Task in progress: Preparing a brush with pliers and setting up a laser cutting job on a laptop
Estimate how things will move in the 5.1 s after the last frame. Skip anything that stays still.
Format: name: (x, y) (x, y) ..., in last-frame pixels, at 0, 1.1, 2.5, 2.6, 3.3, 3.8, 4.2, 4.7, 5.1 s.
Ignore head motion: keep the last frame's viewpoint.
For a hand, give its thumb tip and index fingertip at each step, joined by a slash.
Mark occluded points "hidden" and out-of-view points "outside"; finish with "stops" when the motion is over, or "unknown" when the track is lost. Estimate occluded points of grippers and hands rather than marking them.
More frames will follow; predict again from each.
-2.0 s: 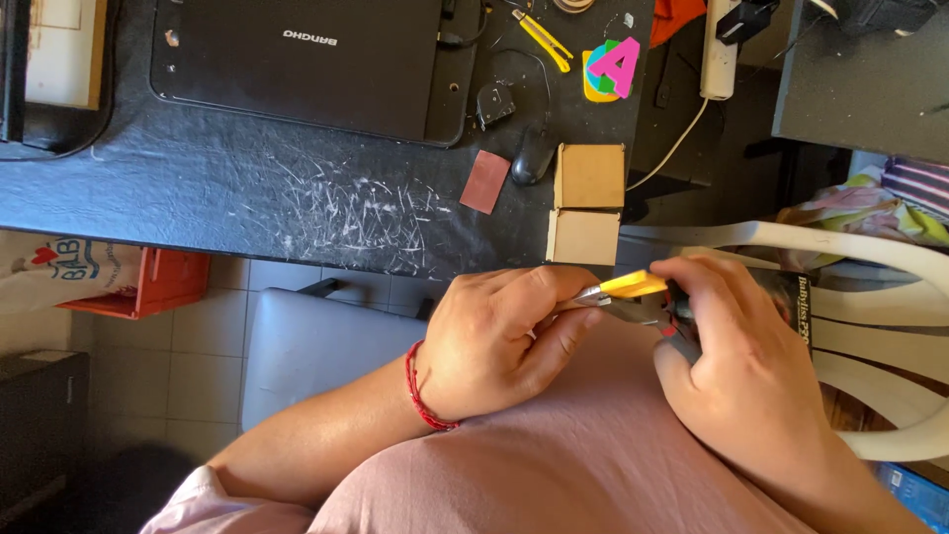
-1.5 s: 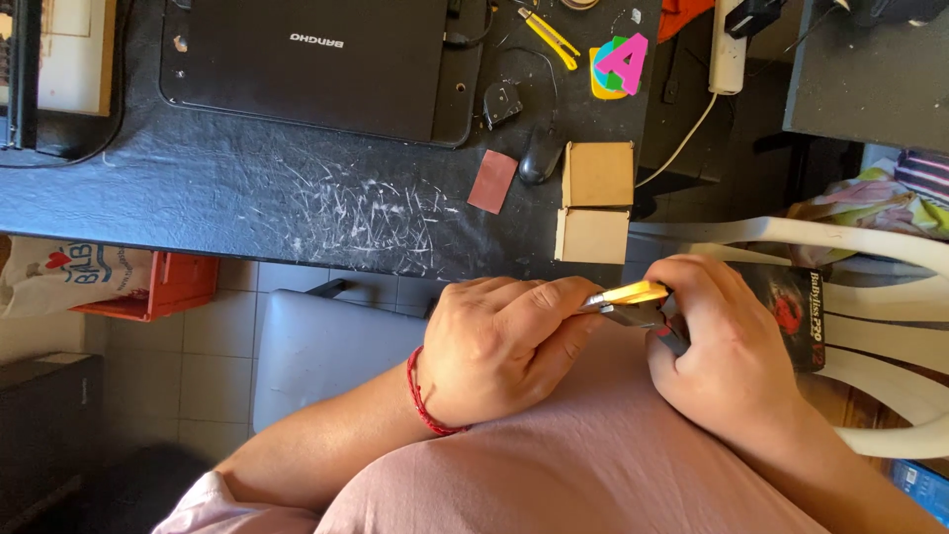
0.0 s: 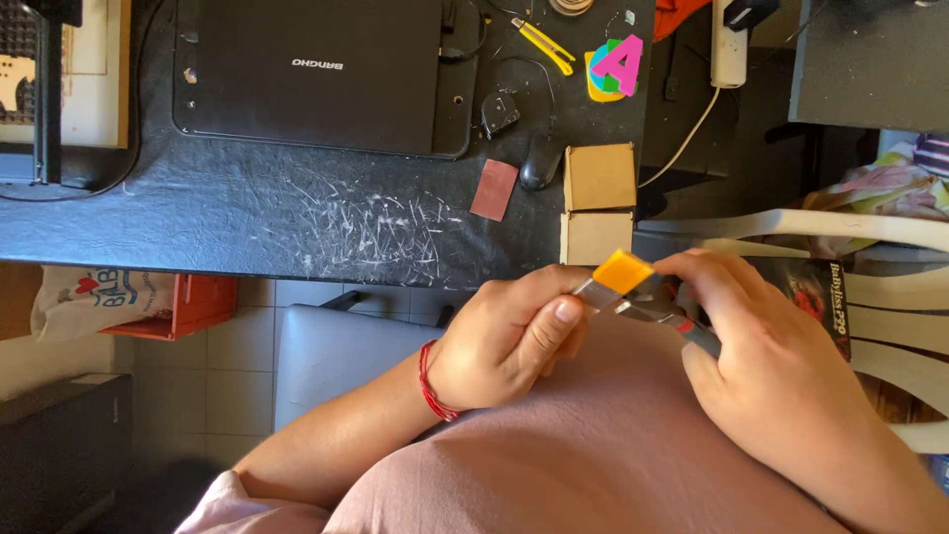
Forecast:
narrow flat paintbrush with yellow bristles: (593, 295) (590, 307) (604, 356) (604, 363) (598, 342) (595, 323) (605, 331) stops
pliers with black and red handles: (682, 322) (676, 311) (676, 348) (676, 351) (671, 339) (771, 300) (746, 285) (751, 283) (703, 275)
left hand: (569, 307)/(601, 302) (582, 323)/(597, 293) (600, 362)/(606, 323) (597, 371)/(612, 325) (591, 350)/(597, 320) (589, 336)/(603, 332) (605, 350)/(615, 329) (604, 351)/(601, 350) (602, 350)/(588, 354)
right hand: (707, 351)/(658, 271) (693, 339)/(668, 279) (698, 348)/(667, 307) (698, 354)/(667, 315) (694, 348)/(650, 269) (710, 331)/(707, 313) (651, 313)/(676, 285) (658, 312)/(685, 282) (638, 299)/(651, 286)

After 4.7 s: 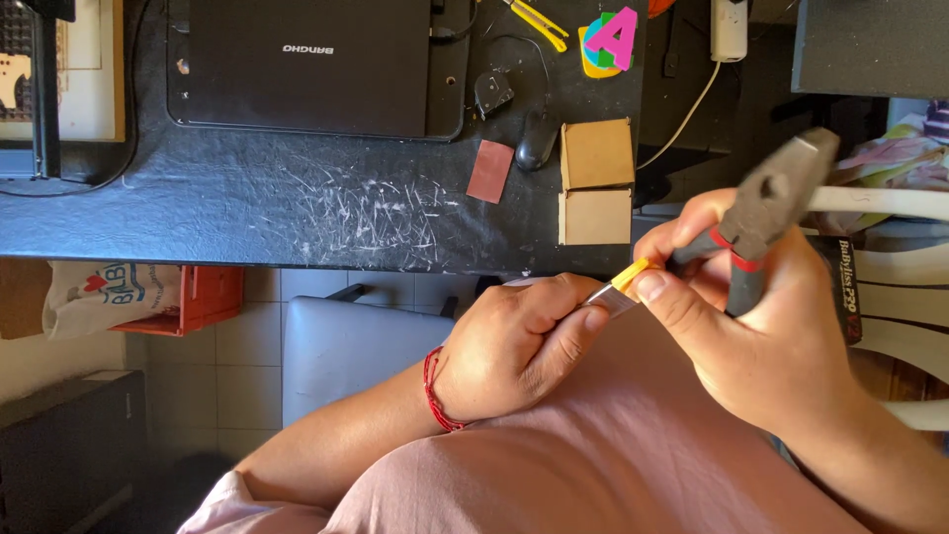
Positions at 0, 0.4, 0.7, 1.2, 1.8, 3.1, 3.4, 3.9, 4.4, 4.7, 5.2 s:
narrow flat paintbrush with yellow bristles: (599, 301) (598, 300) (599, 292) (571, 279) (585, 302) (594, 313) (593, 313) (593, 317) (588, 309) (588, 309) (565, 312)
pliers with black and red handles: (741, 240) (693, 235) (720, 225) (760, 230) (648, 263) (630, 342) (629, 342) (629, 343) (626, 331) (625, 331) (607, 283)
left hand: (593, 316)/(592, 317) (592, 316)/(579, 322) (595, 310)/(587, 310) (560, 283)/(575, 308) (573, 299)/(606, 312) (585, 314)/(596, 327) (587, 309)/(577, 347) (588, 313)/(584, 353) (578, 308)/(572, 338) (580, 312)/(573, 337) (590, 339)/(587, 329)
right hand: (648, 275)/(675, 243) (627, 263)/(640, 249) (637, 253)/(658, 230) (706, 247)/(715, 218) (661, 322)/(627, 235) (656, 336)/(614, 287) (652, 326)/(617, 294) (647, 322)/(621, 300) (660, 341)/(607, 270) (659, 328)/(611, 287) (629, 334)/(593, 264)

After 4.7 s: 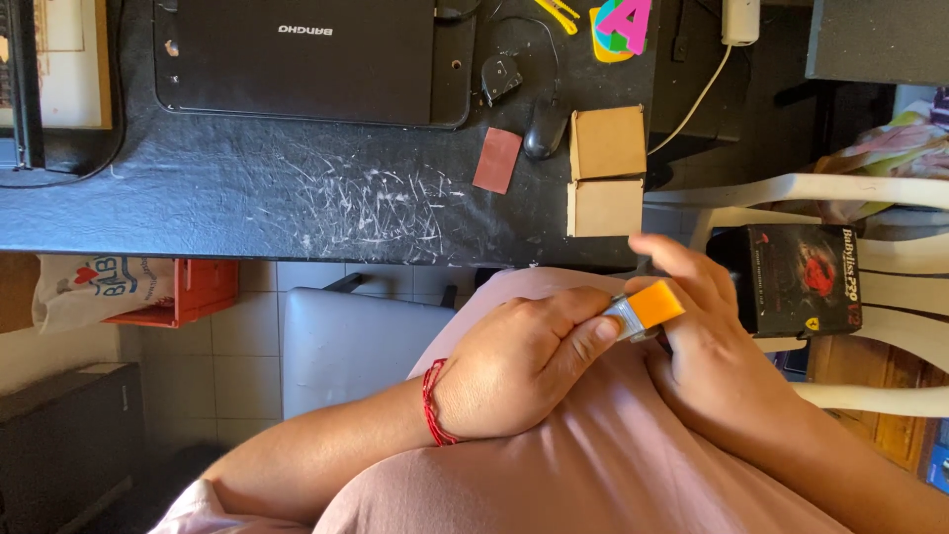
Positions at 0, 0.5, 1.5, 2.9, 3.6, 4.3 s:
narrow flat paintbrush with yellow bristles: (617, 319) (594, 322) (617, 321) (641, 318) (589, 276) (563, 259)
pliers with black and red handles: (647, 335) (628, 286) (652, 330) (663, 342) (675, 298) (707, 281)
left hand: (611, 323)/(600, 347) (624, 353)/(615, 338) (611, 324)/(627, 360) (636, 321)/(636, 357) (583, 272)/(586, 318) (551, 269)/(561, 304)
right hand: (681, 331)/(633, 290) (650, 338)/(614, 266) (680, 345)/(632, 261) (663, 336)/(644, 299) (704, 352)/(648, 262) (706, 298)/(675, 272)

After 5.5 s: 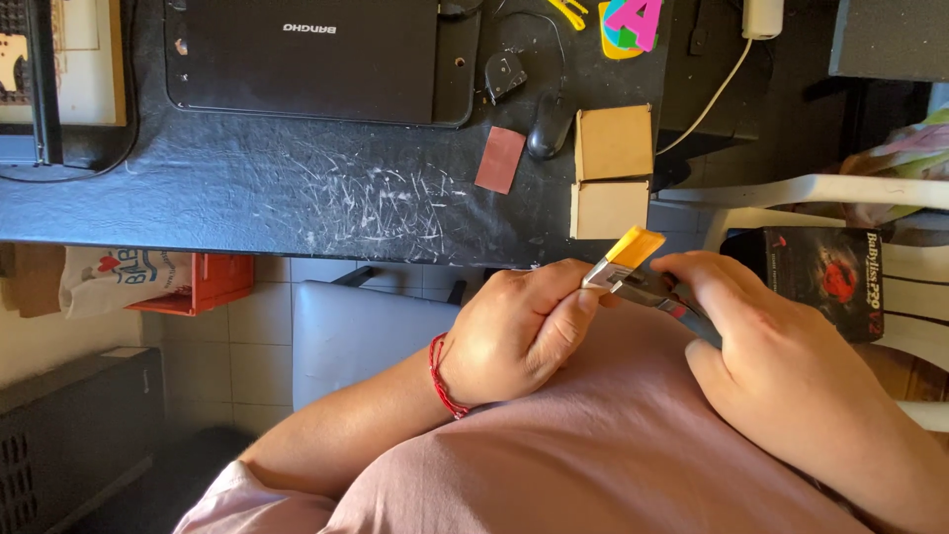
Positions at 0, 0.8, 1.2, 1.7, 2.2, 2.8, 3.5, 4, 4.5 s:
narrow flat paintbrush with yellow bristles: (596, 285) (609, 292) (618, 302) (595, 284) (601, 279) (603, 275) (616, 258) (554, 200) (447, 219)
pliers with black and red handles: (672, 306) (682, 307) (681, 311) (674, 309) (677, 302) (671, 306) (674, 283) (827, 264) (885, 242)
left hand: (584, 294)/(609, 299) (598, 301)/(615, 314) (602, 316)/(619, 321) (590, 303)/(591, 277) (585, 298)/(580, 286) (587, 293)/(582, 286) (603, 285)/(598, 268) (557, 195)/(565, 212) (447, 199)/(438, 197)
right hand: (711, 349)/(666, 274) (706, 341)/(679, 280) (711, 343)/(670, 267) (699, 346)/(633, 270) (691, 334)/(666, 268) (678, 338)/(653, 284) (694, 320)/(646, 237) (803, 296)/(754, 266) (861, 273)/(831, 250)

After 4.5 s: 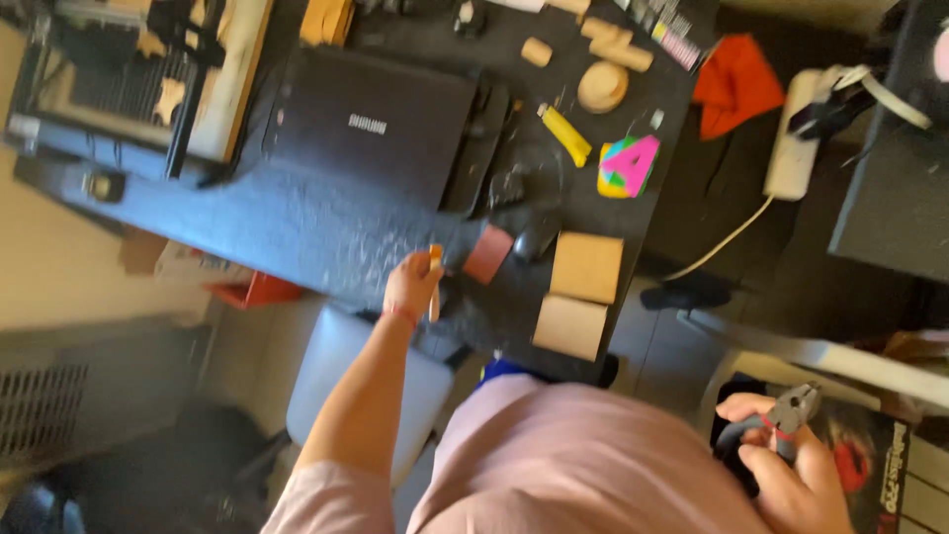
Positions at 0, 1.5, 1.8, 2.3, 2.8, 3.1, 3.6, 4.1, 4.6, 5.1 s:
pliers with black and red handles: (777, 427) (707, 425) (684, 357) (614, 488) (470, 498) (365, 486) (318, 475) (320, 481) (354, 477) (363, 477)
wider flat paintbrush with yellow bristles: hidden (509, 34) (470, 180) (479, 492) (323, 533) (231, 500) (175, 481) (204, 468) (213, 475) (237, 476)
left hand: (438, 268)/(434, 264) (512, 54)/(491, 41) (463, 175)/(515, 190) (469, 515)/(476, 493) outside/(333, 509) (212, 521)/(244, 478) (164, 495)/(181, 497) (188, 486)/(216, 456) (197, 491)/(221, 478) (219, 495)/(248, 471)
right hand: (749, 450)/(727, 418) (707, 425)/(675, 414) (673, 411)/(642, 344) outside/(596, 451) outside/(446, 460) outside/(353, 455) outside/(317, 447) outside/(321, 466) outside/(357, 451) (365, 508)/(360, 465)

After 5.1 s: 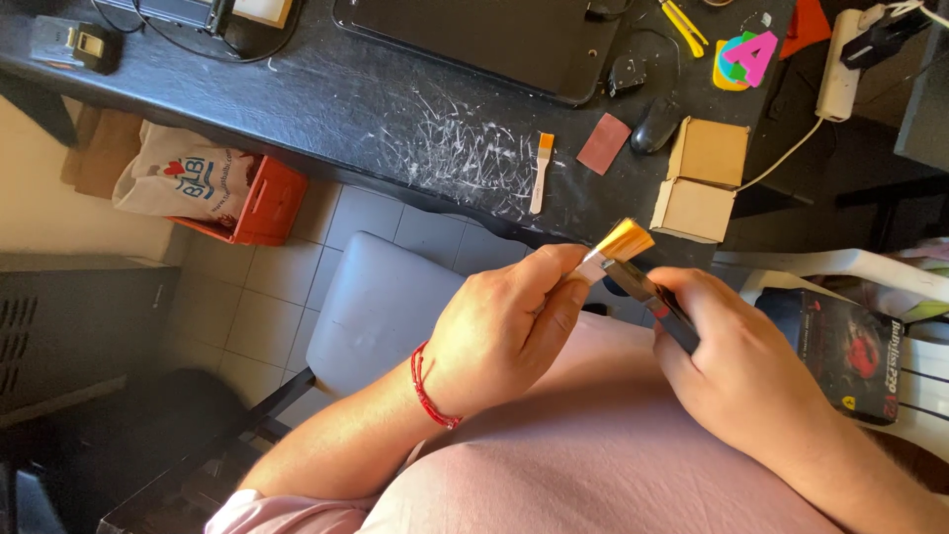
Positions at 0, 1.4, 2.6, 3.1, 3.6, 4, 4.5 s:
pliers with black and red handles: (655, 301) (643, 314) (659, 324) (658, 331) (651, 329) (767, 302) (701, 318)
wider flat paintbrush with yellow bristles: (589, 270) (595, 291) (593, 285) (590, 287) (588, 290) (587, 290) (619, 303)
left hand: (574, 289)/(587, 269) (594, 322)/(585, 288) (589, 287)/(608, 318) (586, 293)/(609, 322) (586, 294)/(601, 328) (583, 287)/(610, 318) (619, 308)/(626, 343)
right hand: (665, 332)/(646, 291) (661, 355)/(622, 286) (682, 367)/(639, 304) (683, 373)/(650, 336) (672, 369)/(622, 281) (712, 343)/(703, 321) (670, 360)/(628, 258)

